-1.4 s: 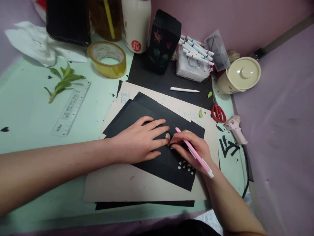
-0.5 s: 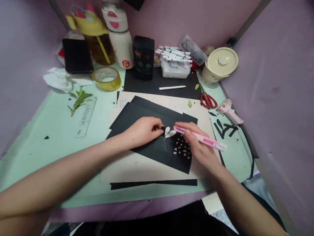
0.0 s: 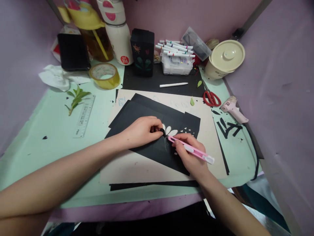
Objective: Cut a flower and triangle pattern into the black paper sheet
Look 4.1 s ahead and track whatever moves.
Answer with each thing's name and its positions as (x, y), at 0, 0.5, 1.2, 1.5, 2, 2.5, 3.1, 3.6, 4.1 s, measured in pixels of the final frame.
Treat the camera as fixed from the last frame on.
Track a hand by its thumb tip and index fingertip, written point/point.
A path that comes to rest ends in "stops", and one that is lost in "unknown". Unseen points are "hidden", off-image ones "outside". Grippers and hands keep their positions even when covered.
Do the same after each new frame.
pink craft knife: (190, 149) (191, 151) (183, 153) (182, 159) (215, 159) (263, 121) (199, 151) (187, 157) (183, 156)
black paper sheet with cut-out pattern: (155, 136) (155, 136) (155, 136) (155, 136) (155, 136) (151, 132) (152, 128) stops
small black petal-shaped paper scrap: (162, 131) (163, 134) (163, 142) (164, 142) hidden hidden hidden hidden hidden
left hand: (161, 133)/(160, 134) (162, 137)/(160, 138) (161, 148)/(165, 144) (159, 139)/(169, 135) (160, 140)/(166, 135) (162, 140)/(163, 136) (159, 138)/(166, 133) stops
right hand: (176, 141)/(174, 139) (176, 143)/(174, 144) (169, 146)/(170, 137) (169, 151)/(167, 144) (191, 147)/(200, 137) (247, 112)/(267, 103) (185, 143)/(179, 135) (176, 145)/(172, 141) (174, 143)/(169, 139)

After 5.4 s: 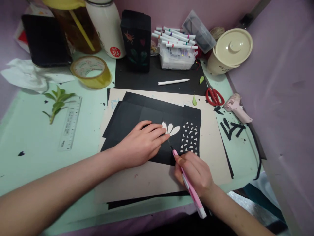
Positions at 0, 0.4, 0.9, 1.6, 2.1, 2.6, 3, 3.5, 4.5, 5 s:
pink craft knife: (189, 183) (193, 189) (202, 167) (191, 167) (186, 171) (186, 174) (188, 177) (191, 169) (188, 172) (191, 170)
right hand: (178, 160)/(173, 165) (181, 166)/(177, 173) (187, 152)/(183, 151) (178, 150)/(174, 150) (176, 150)/(173, 154) (177, 153)/(173, 158) (178, 157)/(173, 163) (179, 152)/(175, 150) (177, 153)/(174, 157) (179, 153)/(175, 152)

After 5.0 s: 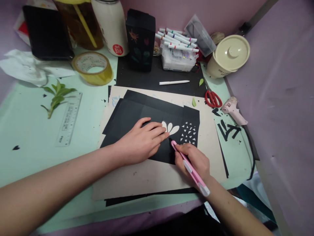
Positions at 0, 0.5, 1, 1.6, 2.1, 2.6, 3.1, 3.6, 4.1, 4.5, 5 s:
pink craft knife: (190, 168) (186, 168) (185, 168) (193, 164) (185, 167) (187, 172) (195, 158) (197, 159) (195, 153) (183, 147) (195, 146)
left hand: (159, 143)/(168, 135) (159, 143)/(168, 135) (160, 143)/(169, 136) (159, 141)/(166, 137) (158, 142)/(165, 138) (158, 142)/(166, 138) (157, 142)/(168, 138) (157, 144)/(165, 141) (157, 149)/(163, 142) (156, 150)/(166, 143) (156, 149)/(165, 142)
right hand: (178, 152)/(175, 150) (175, 150)/(172, 152) (175, 153)/(172, 152) (180, 152)/(176, 147) (176, 151)/(172, 152) (178, 153)/(173, 157) (182, 147)/(181, 140) (183, 147)/(180, 144) (180, 144)/(176, 134) (176, 140)/(165, 132) (183, 138)/(177, 130)

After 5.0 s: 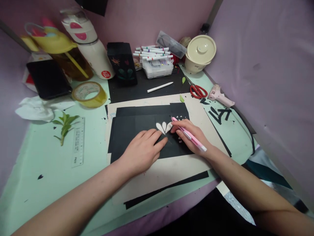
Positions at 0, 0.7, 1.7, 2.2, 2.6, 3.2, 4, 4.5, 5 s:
pink craft knife: (189, 134) (192, 134) (197, 150) (193, 152) (192, 152) (190, 153) (187, 160) (187, 160) (190, 158)
left hand: (158, 148)/(165, 140) (159, 146)/(164, 140) (167, 134)/(163, 131) stops
right hand: (178, 131)/(170, 125) (181, 131)/(174, 123) (181, 143)/(179, 140) (176, 142)/(175, 143) (175, 143)/(174, 143) (174, 143)/(172, 144) (174, 144)/(172, 148) stops

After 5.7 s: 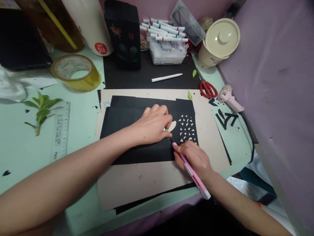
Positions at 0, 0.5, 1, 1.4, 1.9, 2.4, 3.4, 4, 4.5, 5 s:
pink craft knife: (191, 170) (193, 172) (195, 175) (197, 175) (196, 173) (194, 166) (199, 152) (202, 153) (201, 154) (193, 159)
left hand: (171, 135)/(165, 129) (172, 135)/(166, 129) (172, 135)/(166, 129) (171, 135)/(165, 129) (171, 135)/(166, 129) (171, 134)/(166, 129) (170, 132)/(166, 129) (170, 132)/(166, 129) (169, 129)/(166, 129) (167, 131)/(166, 129)
right hand: (177, 151)/(174, 153) (179, 152)/(176, 156) (180, 154)/(178, 157) (180, 155)/(179, 158) (179, 156)/(176, 155) (177, 150)/(175, 149) (177, 145)/(177, 142) (181, 144)/(181, 145) (180, 145)/(179, 144) (177, 143)/(175, 140)

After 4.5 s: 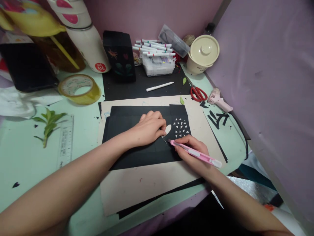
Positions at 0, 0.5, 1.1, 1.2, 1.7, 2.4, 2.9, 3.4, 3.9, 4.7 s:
pink craft knife: (195, 153) (187, 158) (175, 152) (179, 152) (185, 161) (186, 163) (226, 151) (213, 159) (201, 162) (196, 166)
left hand: (165, 132)/(162, 133) (163, 134)/(163, 133) (163, 135)/(163, 133) (163, 135)/(163, 133) (164, 134)/(162, 133) (168, 139)/(162, 132) (168, 137)/(163, 132) (161, 133)/(162, 132) (167, 140)/(169, 142) (169, 141)/(166, 141)
right hand: (175, 147)/(175, 145) (173, 144)/(170, 142) (169, 143)/(169, 141) (170, 144)/(173, 141) (176, 152)/(177, 148) (178, 155)/(177, 150) (209, 137)/(212, 134) (195, 147)/(190, 141) (184, 154)/(179, 151) (180, 156)/(176, 156)

